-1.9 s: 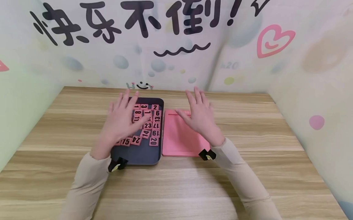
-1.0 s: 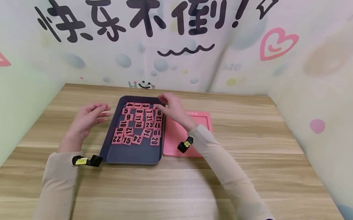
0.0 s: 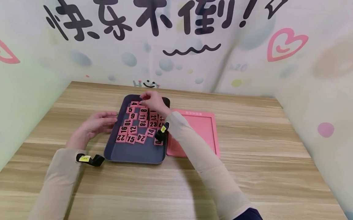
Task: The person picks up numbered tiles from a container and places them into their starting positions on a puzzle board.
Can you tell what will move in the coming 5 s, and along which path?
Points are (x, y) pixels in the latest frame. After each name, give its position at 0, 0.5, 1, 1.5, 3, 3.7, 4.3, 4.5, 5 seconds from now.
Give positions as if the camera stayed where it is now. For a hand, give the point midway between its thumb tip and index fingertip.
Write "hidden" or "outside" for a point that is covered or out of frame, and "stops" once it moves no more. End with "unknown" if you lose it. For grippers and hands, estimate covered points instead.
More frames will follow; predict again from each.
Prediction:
pink number 1 tile: (142, 105) (142, 104) (142, 105) (142, 105) (145, 104) (163, 110) (176, 118) (177, 121) (179, 123)
right hand: (140, 100) (140, 102) (139, 105) (142, 104) (143, 104) (159, 110) (175, 117) (177, 121) (179, 123)

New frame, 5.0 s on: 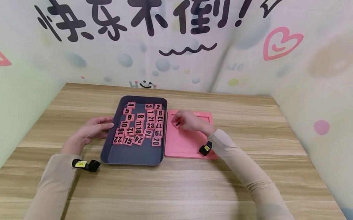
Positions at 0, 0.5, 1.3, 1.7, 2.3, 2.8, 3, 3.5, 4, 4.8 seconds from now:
right hand: (176, 124) (176, 123) (174, 117) (175, 117) (159, 104) (154, 104) (154, 105) (152, 107) (152, 109) (152, 112)

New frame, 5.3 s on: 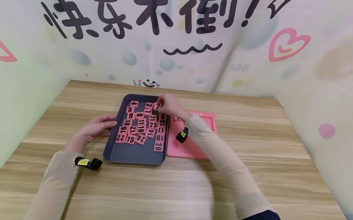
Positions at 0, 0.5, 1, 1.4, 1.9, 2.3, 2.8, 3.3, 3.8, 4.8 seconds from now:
pink number 2 tile: (157, 106) (166, 108) (183, 114) (186, 117) stops
right hand: (157, 106) (165, 108) (181, 114) (186, 118) (185, 119) (185, 119) (174, 104) (152, 99) (147, 101) (146, 108)

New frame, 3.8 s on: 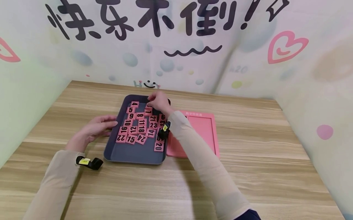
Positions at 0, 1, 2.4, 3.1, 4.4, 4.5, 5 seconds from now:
pink number 3 tile: (149, 106) (148, 110) (153, 104) (177, 114) (192, 130) (191, 128) (193, 122)
right hand: (147, 102) (146, 109) (153, 105) (177, 115) (192, 131) (192, 130) (194, 124)

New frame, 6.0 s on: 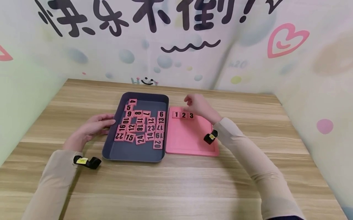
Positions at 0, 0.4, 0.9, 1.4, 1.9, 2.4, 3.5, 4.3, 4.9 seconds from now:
pink number 4 tile: (132, 101) (132, 101) (132, 101) (132, 102) (130, 102) (131, 103) (154, 105) (187, 116) (197, 128)
right hand: (183, 106) (157, 100) (135, 101) (133, 101) (132, 104) (134, 106) (154, 105) (188, 116) (198, 128)

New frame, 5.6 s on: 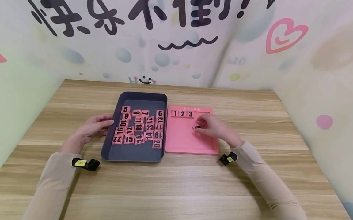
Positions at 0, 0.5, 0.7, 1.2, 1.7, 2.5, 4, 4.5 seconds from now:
pink number 4 tile: (197, 128) (195, 127) (195, 126) (199, 120) (198, 115) stops
right hand: (196, 128) (196, 129) (196, 128) (200, 122) (200, 115) (181, 103) (126, 106) (125, 108)

